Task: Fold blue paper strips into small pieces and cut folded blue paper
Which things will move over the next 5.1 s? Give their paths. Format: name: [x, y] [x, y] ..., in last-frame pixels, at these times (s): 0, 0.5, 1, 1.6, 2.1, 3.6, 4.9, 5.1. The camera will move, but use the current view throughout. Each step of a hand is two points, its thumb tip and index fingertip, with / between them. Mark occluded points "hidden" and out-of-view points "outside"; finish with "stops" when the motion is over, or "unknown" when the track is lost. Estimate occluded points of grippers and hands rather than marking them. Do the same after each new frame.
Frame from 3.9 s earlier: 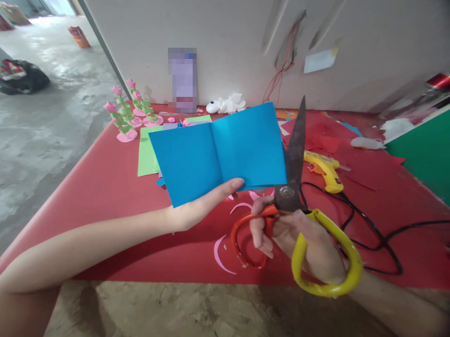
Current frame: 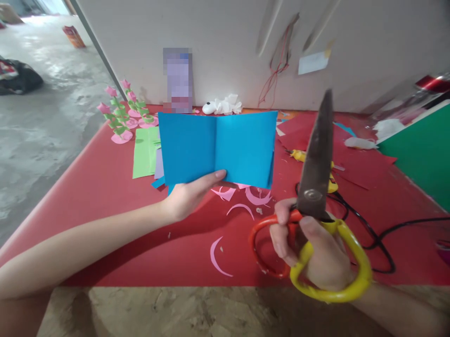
folded blue paper: [217, 148] [236, 155] [256, 184] [249, 211] [244, 210] [258, 206] [262, 201] [263, 201]
scissors with red and yellow handles: [312, 206] [341, 178] [322, 174] [302, 179] [294, 180] [305, 174] [310, 169] [310, 169]
left hand: [226, 169]/[229, 177] [214, 142]/[231, 156] [241, 187]/[247, 166] [239, 185]/[226, 194] [237, 183]/[244, 184] [242, 197]/[226, 213] [241, 207]/[229, 219] [243, 212]/[229, 221]
right hand: [301, 212]/[279, 222] [325, 172]/[304, 185] [286, 175]/[283, 176] [275, 180]/[272, 187] [269, 184]/[270, 192] [277, 177]/[278, 181] [280, 173]/[283, 178] [281, 173]/[284, 178]

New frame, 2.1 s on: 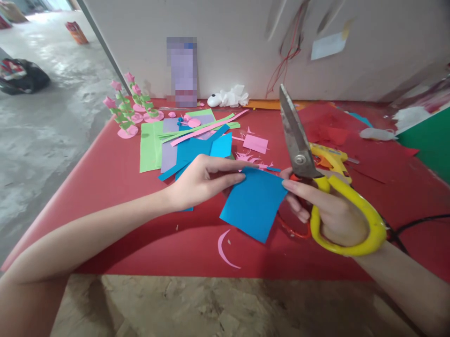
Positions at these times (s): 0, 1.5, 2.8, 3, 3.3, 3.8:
folded blue paper: [254, 203] [268, 199] [272, 194] [273, 194] [274, 192] [266, 170]
scissors with red and yellow handles: [308, 172] [320, 165] [326, 160] [326, 160] [327, 159] [320, 160]
left hand: [246, 175]/[254, 177] [251, 190]/[234, 206] [250, 201]/[237, 212] [252, 206]/[238, 214] [253, 210]/[236, 220] [247, 172]/[248, 182]
right hand: [281, 176]/[280, 185] [289, 169]/[289, 173] [293, 165]/[295, 170] stops

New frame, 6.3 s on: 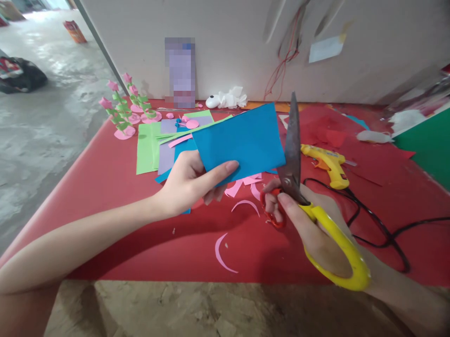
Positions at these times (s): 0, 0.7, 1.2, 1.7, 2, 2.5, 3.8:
folded blue paper: [240, 142] [239, 145] [245, 159] [220, 122] [222, 124] [229, 140] [238, 158]
scissors with red and yellow handles: [294, 192] [284, 192] [287, 192] [282, 184] [279, 197] [280, 199] [276, 198]
left hand: [239, 164]/[215, 198] [239, 164]/[215, 197] [243, 174]/[214, 208] [222, 143]/[202, 171] [225, 144]/[202, 171] [237, 158]/[212, 191] [245, 175]/[208, 201]
right hand: [275, 193]/[265, 195] [264, 193]/[260, 204] [268, 191]/[261, 196] [260, 191]/[254, 184] [258, 200]/[252, 197] [261, 196]/[256, 198] [259, 198]/[254, 203]

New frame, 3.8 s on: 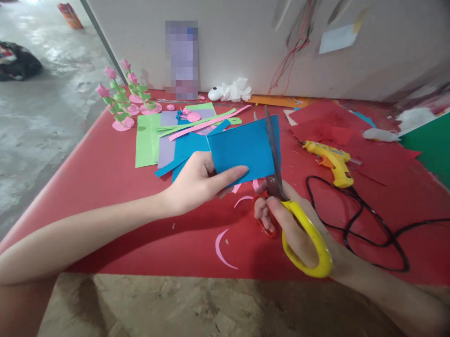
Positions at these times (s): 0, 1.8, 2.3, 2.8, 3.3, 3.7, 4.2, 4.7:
folded blue paper: [243, 152] [238, 147] [233, 139] [236, 148] [238, 150] [238, 151] [241, 150] [241, 159]
scissors with red and yellow handles: [281, 195] [285, 199] [283, 200] [282, 200] [285, 202] stops
left hand: [250, 170]/[210, 196] [247, 162]/[207, 191] [242, 155]/[204, 180] [242, 164]/[206, 183] [244, 165]/[205, 189] [247, 166]/[206, 189] [248, 168]/[208, 192] [250, 172]/[209, 194]

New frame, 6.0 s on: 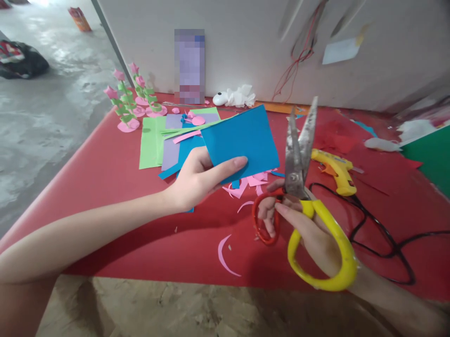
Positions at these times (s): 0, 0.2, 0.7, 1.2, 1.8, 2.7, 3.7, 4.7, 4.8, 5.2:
folded blue paper: [240, 144] [237, 137] [239, 143] [240, 144] [245, 146] [239, 143] [252, 172] [260, 169] [261, 175] [260, 189]
scissors with red and yellow handles: [295, 188] [294, 195] [292, 211] [292, 210] [294, 210] hidden [294, 213] [330, 174] [337, 174] [341, 180]
left hand: [254, 162]/[208, 179] [251, 155]/[210, 175] [247, 158]/[207, 180] [251, 161]/[209, 182] [255, 164]/[208, 184] [244, 158]/[208, 179] [258, 188]/[217, 205] [264, 182]/[230, 194] [269, 189]/[232, 197] [269, 206]/[246, 218]

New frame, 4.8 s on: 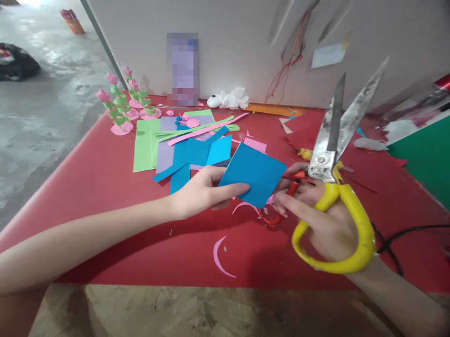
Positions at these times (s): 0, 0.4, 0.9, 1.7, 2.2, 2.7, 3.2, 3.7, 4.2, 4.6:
folded blue paper: [253, 175] [253, 189] [242, 177] [227, 157] [224, 162] [224, 167] [225, 165] [227, 160] [229, 136] [236, 158]
scissors with red and yellow handles: [324, 173] [328, 179] [302, 181] [271, 217] [272, 218] [271, 217] [273, 218] [277, 216] [280, 207] [276, 210]
left hand: [260, 189]/[225, 198] [261, 206]/[240, 218] [257, 193]/[245, 215] [246, 172]/[229, 201] [251, 180]/[244, 206] [255, 185]/[247, 203] [263, 183]/[247, 205] [255, 178]/[241, 208] [240, 157]/[235, 191] [251, 177]/[237, 210]
right hand: [276, 192]/[280, 187] [275, 196]/[285, 190] [270, 190]/[263, 180] [254, 218]/[245, 224] [257, 224]/[260, 244] [256, 225]/[252, 238] [258, 220]/[252, 231] [261, 221]/[269, 250] [262, 214]/[258, 231] [257, 219]/[245, 224]

